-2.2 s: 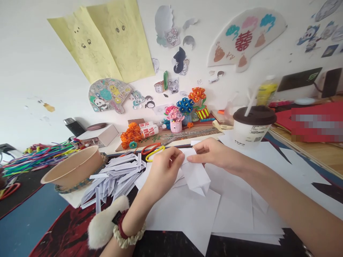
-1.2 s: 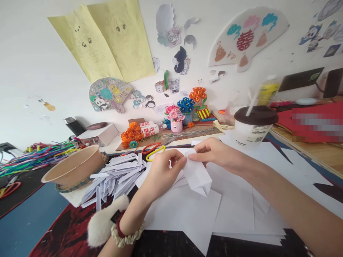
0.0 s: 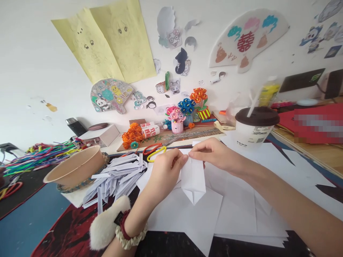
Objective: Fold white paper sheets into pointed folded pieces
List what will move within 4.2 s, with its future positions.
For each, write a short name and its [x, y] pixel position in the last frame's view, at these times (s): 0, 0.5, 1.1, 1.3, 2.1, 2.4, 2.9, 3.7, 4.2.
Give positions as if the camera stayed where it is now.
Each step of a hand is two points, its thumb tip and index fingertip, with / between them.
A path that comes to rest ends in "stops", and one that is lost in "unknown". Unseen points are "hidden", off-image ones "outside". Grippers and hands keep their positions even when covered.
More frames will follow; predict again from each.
pointed folded white paper: [193, 178] [189, 175] [194, 169] [196, 170] [190, 137] [189, 140] [191, 138] [188, 138] [188, 138]
left hand: [186, 155]/[182, 168] [185, 155]/[183, 165] [187, 157]/[184, 161] [188, 158]/[186, 163] [185, 149]/[181, 154] [189, 153]/[186, 157] [180, 150]/[183, 148] [188, 156]/[186, 157] [181, 148]/[182, 155]
right hand: [189, 155]/[196, 166] [187, 154]/[194, 165] [186, 156]/[188, 159] [185, 160]/[188, 162] [187, 146]/[186, 149] [188, 150]/[191, 154] [190, 149]/[197, 158] [187, 152]/[196, 160] [187, 151]/[191, 159]

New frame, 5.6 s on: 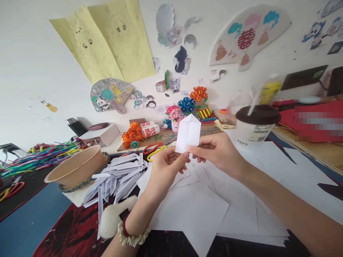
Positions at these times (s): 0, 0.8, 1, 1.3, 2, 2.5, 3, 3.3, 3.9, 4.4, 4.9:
left hand: [192, 153]/[190, 158] [188, 152]/[191, 160] [180, 149]/[185, 150] [179, 153]/[185, 148] [179, 149]/[179, 152] [182, 150]/[181, 152] [182, 150]/[178, 147] [181, 150]/[178, 147] [179, 149]/[177, 149] [180, 150]/[177, 146] [179, 150]/[175, 146]
right hand: [187, 148]/[188, 155] [189, 146]/[192, 155] [190, 145]/[195, 154] [191, 146]/[195, 155] [186, 153]/[186, 157] [183, 156]/[183, 160] [184, 151]/[185, 156] [184, 149]/[186, 155] [185, 150]/[187, 156] [184, 153]/[182, 157] [184, 152]/[184, 160]

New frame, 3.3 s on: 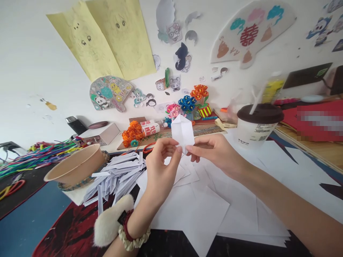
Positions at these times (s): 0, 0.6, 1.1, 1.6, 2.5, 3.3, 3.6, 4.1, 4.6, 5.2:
left hand: [181, 149]/[178, 146] [180, 148]/[177, 148] [180, 149]/[177, 145] [179, 150]/[176, 145] [179, 150]/[177, 147] [182, 148]/[181, 155] [181, 149]/[183, 158] [181, 149]/[183, 158] [185, 150]/[181, 162] [183, 150]/[180, 161]
right hand: [185, 148]/[186, 154] [185, 149]/[187, 156] [184, 152]/[182, 157] [184, 152]/[184, 159] [185, 151]/[187, 161] [186, 152]/[188, 158] [186, 154]/[189, 159] [185, 153]/[190, 159] [185, 153]/[187, 160] [186, 165]/[186, 165]

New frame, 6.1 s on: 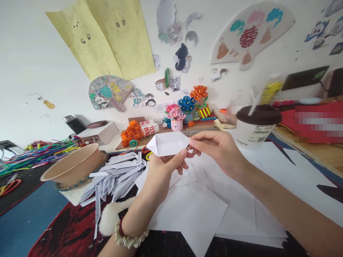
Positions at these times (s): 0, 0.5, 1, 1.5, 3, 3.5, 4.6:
pointed folded white paper: [168, 143] [180, 167] [185, 170] [186, 173] [185, 168] [187, 171] [186, 173]
left hand: [186, 149]/[185, 147] [182, 152]/[183, 156] [184, 149]/[182, 154] [184, 151]/[184, 157] [184, 150]/[182, 155] [187, 155]/[186, 161] [188, 155]/[186, 160]
right hand: [190, 142]/[191, 146] [189, 151]/[189, 155] [186, 152]/[188, 156] [187, 152]/[190, 159] [186, 154]/[183, 153] [185, 158]/[185, 156] [185, 153]/[184, 156]

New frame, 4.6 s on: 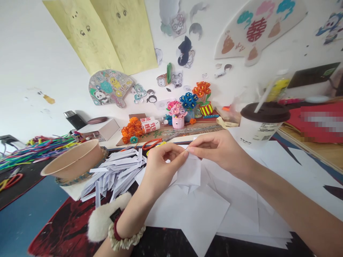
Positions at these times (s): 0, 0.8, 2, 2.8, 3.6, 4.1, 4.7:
pointed folded white paper: [189, 171] [188, 169] [197, 165] [197, 163] [195, 181] [195, 178] [194, 175]
left hand: [190, 153]/[189, 157] [190, 152]/[188, 158] [190, 150]/[187, 157] [187, 151]/[186, 157] [189, 162]/[188, 169] [186, 157]/[185, 164] [190, 153]/[187, 161]
right hand: [188, 150]/[186, 154] [187, 149]/[185, 153] [188, 147]/[185, 147] [191, 143]/[188, 145] [195, 159]/[196, 163] [190, 151]/[199, 161] [190, 153]/[191, 159]

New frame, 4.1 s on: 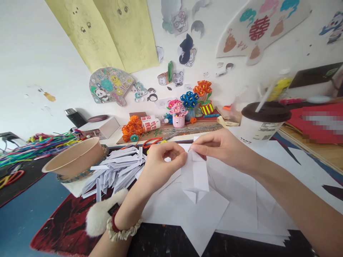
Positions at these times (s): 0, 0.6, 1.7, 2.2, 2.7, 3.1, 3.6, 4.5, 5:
pointed folded white paper: [195, 176] [194, 173] [196, 155] [184, 162] [185, 150] [185, 153] [196, 173] [199, 177] [199, 177]
left hand: [187, 155]/[185, 162] [190, 151]/[187, 159] [180, 147]/[181, 151] [185, 149]/[183, 151] [186, 148]/[183, 149] [186, 156]/[175, 157] [184, 169]/[184, 173] [187, 175]/[197, 174] [190, 176]/[193, 180]
right hand: [191, 150]/[199, 159] [191, 152]/[191, 157] [195, 137]/[197, 142] [186, 155]/[192, 158] [188, 148]/[194, 147] [189, 150]/[194, 152] [205, 173]/[211, 174] [209, 169]/[203, 176] [214, 171]/[207, 181]

